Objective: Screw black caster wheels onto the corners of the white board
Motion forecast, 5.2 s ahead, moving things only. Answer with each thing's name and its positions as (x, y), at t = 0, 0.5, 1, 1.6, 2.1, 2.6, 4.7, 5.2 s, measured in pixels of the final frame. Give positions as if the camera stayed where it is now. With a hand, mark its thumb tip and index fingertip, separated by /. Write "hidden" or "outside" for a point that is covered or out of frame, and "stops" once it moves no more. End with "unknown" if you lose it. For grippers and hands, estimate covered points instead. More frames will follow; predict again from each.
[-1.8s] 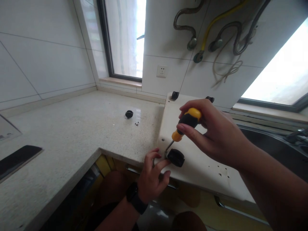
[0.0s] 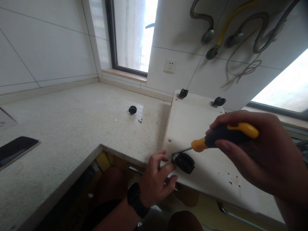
yellow and black screwdriver: (211, 141) (209, 140) (201, 138) (197, 133) (197, 134) (195, 132) (249, 170) (248, 168)
white board: (205, 148) (205, 148) (205, 148) (205, 148) (205, 148) (205, 148) (204, 142) (195, 138)
black caster wheel: (184, 163) (184, 163) (184, 163) (184, 163) (184, 163) (184, 163) (181, 149) (174, 141)
left hand: (171, 175)/(175, 168) (172, 176)/(175, 168) (172, 176)/(175, 169) (171, 176)/(175, 169) (171, 175)/(176, 169) (172, 176)/(176, 169) (174, 166)/(180, 161) (160, 136)/(160, 130)
right hand: (213, 143)/(218, 123) (212, 146)/(211, 124) (209, 143)/(202, 125) (199, 136)/(198, 115) (190, 128)/(209, 120) (188, 131)/(204, 119) (267, 160)/(256, 157) (265, 161)/(254, 158)

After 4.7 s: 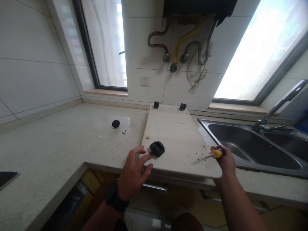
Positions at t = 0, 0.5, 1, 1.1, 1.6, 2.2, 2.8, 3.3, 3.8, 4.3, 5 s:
yellow and black screwdriver: (214, 154) (212, 153) (211, 157) (211, 158) (204, 171) (204, 177) (204, 181) (205, 180) (205, 181) (208, 174) (203, 177)
white board: (176, 139) (173, 137) (171, 137) stops
black caster wheel: (116, 124) (116, 124) (116, 124) (116, 123) (115, 121) (149, 121) (181, 147) (183, 146) (184, 148) (182, 149) (182, 150)
black caster wheel: (157, 149) (154, 144) (150, 141) (148, 141) (144, 137) (145, 137) (143, 136) (146, 135) stops
left hand: (148, 163)/(151, 158) (134, 141)/(135, 136) (113, 127)/(115, 117) (114, 128)/(116, 118) (117, 124)/(116, 118) (154, 124)/(150, 114) (190, 157)/(189, 143) (193, 157)/(189, 143) (189, 149)/(183, 136) (176, 175)/(177, 159) (179, 173)/(177, 160)

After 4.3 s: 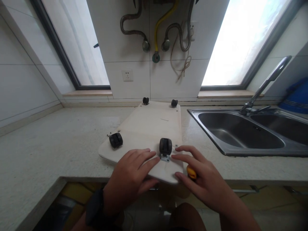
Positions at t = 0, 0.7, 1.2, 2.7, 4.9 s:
yellow and black screwdriver: (192, 173) (187, 177) (187, 178) (187, 183) hidden
black caster wheel: (166, 148) (165, 148) (165, 148) (165, 153) (172, 148)
left hand: (159, 179)/(160, 160) (160, 177)/(159, 161) (161, 178)/(159, 159) (161, 181)/(156, 165) (106, 134)/(105, 136)
right hand: (178, 175)/(172, 158) (171, 184)/(167, 158) (172, 184)/(168, 157) (172, 189)/(169, 163) unknown

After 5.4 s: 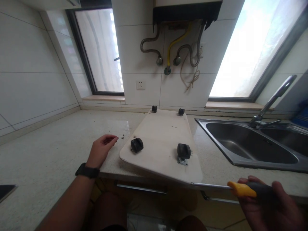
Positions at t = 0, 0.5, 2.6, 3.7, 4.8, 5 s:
yellow and black screwdriver: (241, 189) (224, 199) (257, 168) (236, 154) (216, 149) (209, 146)
black caster wheel: (184, 152) (184, 152) (183, 153) (183, 158) stops
small dark screw: (117, 138) (161, 194) (190, 166) (188, 168) stops
left hand: (117, 139)/(116, 139) (160, 196)/(156, 195) (176, 179)/(181, 164) (171, 181)/(180, 169) stops
right hand: (268, 182)/(252, 179) (260, 187)/(240, 185) (291, 162)/(301, 154) (250, 147)/(257, 133) (214, 151)/(218, 123) (215, 146)/(205, 122)

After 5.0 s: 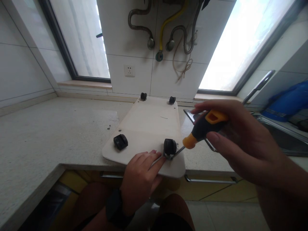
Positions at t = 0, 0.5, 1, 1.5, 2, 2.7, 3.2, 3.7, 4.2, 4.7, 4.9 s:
yellow and black screwdriver: (197, 134) (191, 135) (193, 130) (189, 116) (192, 113) (192, 111) (189, 110) (188, 111) (188, 110) (188, 108) (187, 111)
black caster wheel: (170, 148) (169, 148) (169, 145) (169, 141) (170, 139) (174, 135) (171, 138) (172, 136) (170, 132) stops
small dark screw: (171, 158) (171, 163) (173, 161) (175, 151) (178, 142) (183, 138) (183, 135) (181, 134) (176, 135) (172, 133) (173, 136)
left hand: (156, 170)/(166, 157) (156, 171)/(166, 158) (156, 168)/(166, 155) (156, 163)/(166, 151) (166, 166)/(171, 149) (187, 132)/(187, 125) (186, 135)/(184, 133) (168, 133)/(171, 127) (151, 161)/(155, 178) (155, 159)/(154, 168) (157, 162)/(157, 159)
right hand: (202, 134)/(195, 108) (197, 137)/(183, 101) (196, 131)/(188, 92) (193, 111)/(183, 81) (198, 110)/(188, 80) (190, 107)/(183, 87) (190, 109)/(179, 82) (189, 111)/(181, 86) (195, 110)/(187, 78) (197, 109)/(191, 75) (188, 112)/(186, 85)

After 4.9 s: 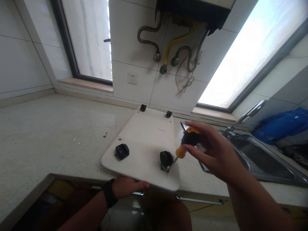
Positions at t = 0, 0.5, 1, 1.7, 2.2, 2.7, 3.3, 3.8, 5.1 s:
yellow and black screwdriver: (184, 148) (186, 150) (187, 149) (185, 148) (187, 149) (188, 152) (186, 151) (190, 158) (197, 158)
black caster wheel: (167, 159) (167, 159) (167, 159) (167, 159) (167, 159) (174, 161) (175, 162) (175, 162) (171, 159)
left hand: (149, 183)/(150, 177) (148, 183)/(147, 186) unknown
right hand: (185, 146)/(185, 122) (190, 147)/(189, 130) (186, 144)/(187, 128) (193, 146)/(189, 125) (191, 144)/(195, 130) (186, 142)/(197, 135) (194, 148)/(188, 128) (198, 162)/(191, 141) (203, 159)/(198, 143)

